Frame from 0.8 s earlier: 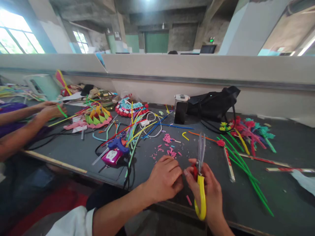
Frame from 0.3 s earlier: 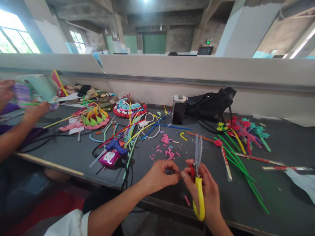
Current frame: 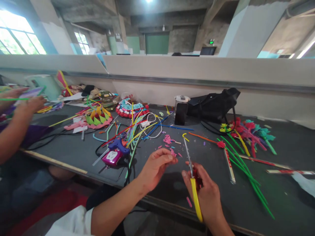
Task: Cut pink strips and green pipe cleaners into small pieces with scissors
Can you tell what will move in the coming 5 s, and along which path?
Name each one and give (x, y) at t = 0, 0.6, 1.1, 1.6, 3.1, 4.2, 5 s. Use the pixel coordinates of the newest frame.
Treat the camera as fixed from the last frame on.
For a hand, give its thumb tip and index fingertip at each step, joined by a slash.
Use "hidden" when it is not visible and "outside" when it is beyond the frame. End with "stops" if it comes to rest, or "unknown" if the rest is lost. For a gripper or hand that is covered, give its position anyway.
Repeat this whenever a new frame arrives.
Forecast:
yellow and red handled scissors: (192, 176) (181, 176) (182, 176) (199, 173) (182, 177) (180, 179) (182, 177)
small pink strip piece: (175, 156) (167, 151) (167, 152) (181, 173) (167, 152) (167, 152) (171, 155)
left hand: (174, 158)/(173, 158) (168, 153)/(167, 152) (168, 152)/(167, 154) (178, 176)/(180, 177) (167, 154)/(166, 155) (167, 153)/(167, 156) (171, 156)/(171, 158)
right hand: (185, 173)/(187, 167) (180, 178)/(180, 170) (181, 179)/(179, 171) (186, 172)/(190, 164) (177, 179)/(180, 170) (179, 179)/(178, 172) (179, 177)/(179, 175)

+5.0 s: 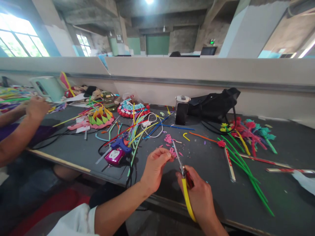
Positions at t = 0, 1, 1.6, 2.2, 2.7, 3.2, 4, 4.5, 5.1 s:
yellow and red handled scissors: (183, 174) (201, 172) (192, 174) (182, 175) (183, 175) (184, 175) (185, 174) (193, 176) (224, 184)
small pink strip piece: (172, 153) (185, 172) (175, 155) (169, 150) (169, 150) (168, 150) (167, 151) (168, 153) hidden
left hand: (172, 154)/(172, 156) (183, 174)/(185, 177) (174, 156)/(173, 157) (169, 152)/(169, 155) (170, 152)/(170, 155) (168, 151)/(168, 155) (168, 153)/(165, 157) (167, 156)/(167, 159) (171, 157)/(174, 155)
right hand: (179, 174)/(180, 173) (190, 172)/(192, 164) (188, 173)/(189, 166) (184, 177)/(183, 169) (185, 179)/(182, 170) (186, 177)/(185, 170) (188, 180)/(187, 169) (197, 181)/(194, 171) (218, 187)/(216, 178)

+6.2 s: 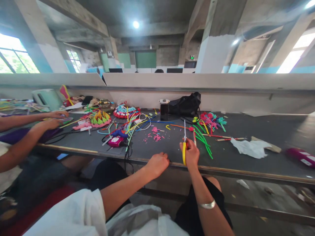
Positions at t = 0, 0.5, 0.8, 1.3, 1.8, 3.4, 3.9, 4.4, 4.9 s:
yellow and red handled scissors: (185, 140) (186, 141) (179, 144) (164, 166) (164, 169) (173, 170) (190, 173) (211, 176) (236, 180)
small pink strip piece: hidden hidden (155, 142) (152, 149) (151, 150) (151, 158) (145, 178) (144, 179) (147, 164)
left hand: (165, 163)/(165, 166) (162, 163)/(162, 165) (155, 144)/(157, 145) (152, 152)/(153, 151) (152, 154)/(153, 153) (151, 160)/(152, 161) (145, 180)/(145, 184) (144, 182)/(144, 187) (147, 166)/(148, 171)
right hand: (182, 143)/(184, 139) (183, 144)/(186, 140) (177, 146)/(181, 141) (164, 168)/(163, 160) (167, 172)/(163, 163) (177, 175)/(174, 165) unknown

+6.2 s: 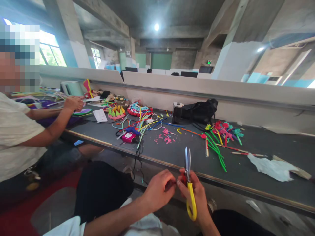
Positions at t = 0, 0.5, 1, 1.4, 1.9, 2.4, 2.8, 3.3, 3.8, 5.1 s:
yellow and red handled scissors: (188, 180) (179, 181) (176, 181) (176, 181) (181, 181) (184, 181) (183, 182) (182, 182) (175, 184) (188, 183)
small pink strip piece: (176, 182) (168, 161) (166, 158) (166, 158) (170, 166) (171, 182) (172, 183) (166, 161) (168, 159) (173, 185)
left hand: (174, 186)/(176, 189) (171, 166)/(169, 166) (168, 161)/(168, 160) (169, 162)/(168, 161) (170, 170)/(170, 171) (170, 186)/(172, 186) (170, 185)/(171, 185) (168, 166)/(168, 167) (170, 163)/(169, 164) (172, 190)/(173, 191)
right hand: (178, 182)/(181, 172) (176, 181)/(177, 172) (175, 182)/(174, 174) (177, 184)/(175, 175) (176, 181)/(176, 174) (175, 181)/(177, 172) (176, 182)/(177, 174) (175, 181)/(177, 175) (173, 185)/(173, 176) (178, 182)/(180, 174)

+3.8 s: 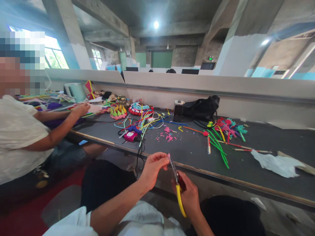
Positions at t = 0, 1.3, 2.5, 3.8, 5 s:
yellow and red handled scissors: (177, 180) (189, 179) (190, 179) (180, 177) (186, 170)
small pink strip piece: (169, 155) (174, 181) (175, 167) (167, 154) (164, 143)
left hand: (170, 159)/(170, 161) (174, 186)/(175, 187) (175, 171)/(175, 173) (166, 159)/(164, 162) (161, 145)/(162, 147)
right hand: (174, 181)/(175, 173) (179, 178)/(181, 171) (181, 176)/(184, 170) (182, 181)/(181, 172) (184, 173)/(186, 167)

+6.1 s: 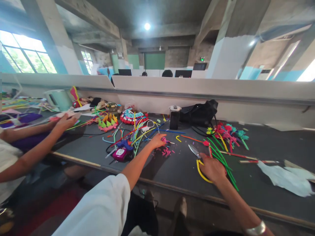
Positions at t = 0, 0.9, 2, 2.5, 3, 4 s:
bunch of pink cuttings: (164, 140) (166, 139) (158, 132) (158, 132) (153, 133) (153, 132)
left hand: (164, 143)/(166, 136) (166, 141)/(169, 142) (159, 128)/(159, 128) (157, 127)/(159, 131) (153, 128)/(154, 131) (154, 126)/(153, 131)
right hand: (203, 164)/(201, 157) (171, 142)/(170, 144) (168, 142)/(168, 141) (165, 133)/(163, 135) (159, 135)/(160, 134) (166, 131)/(167, 129)

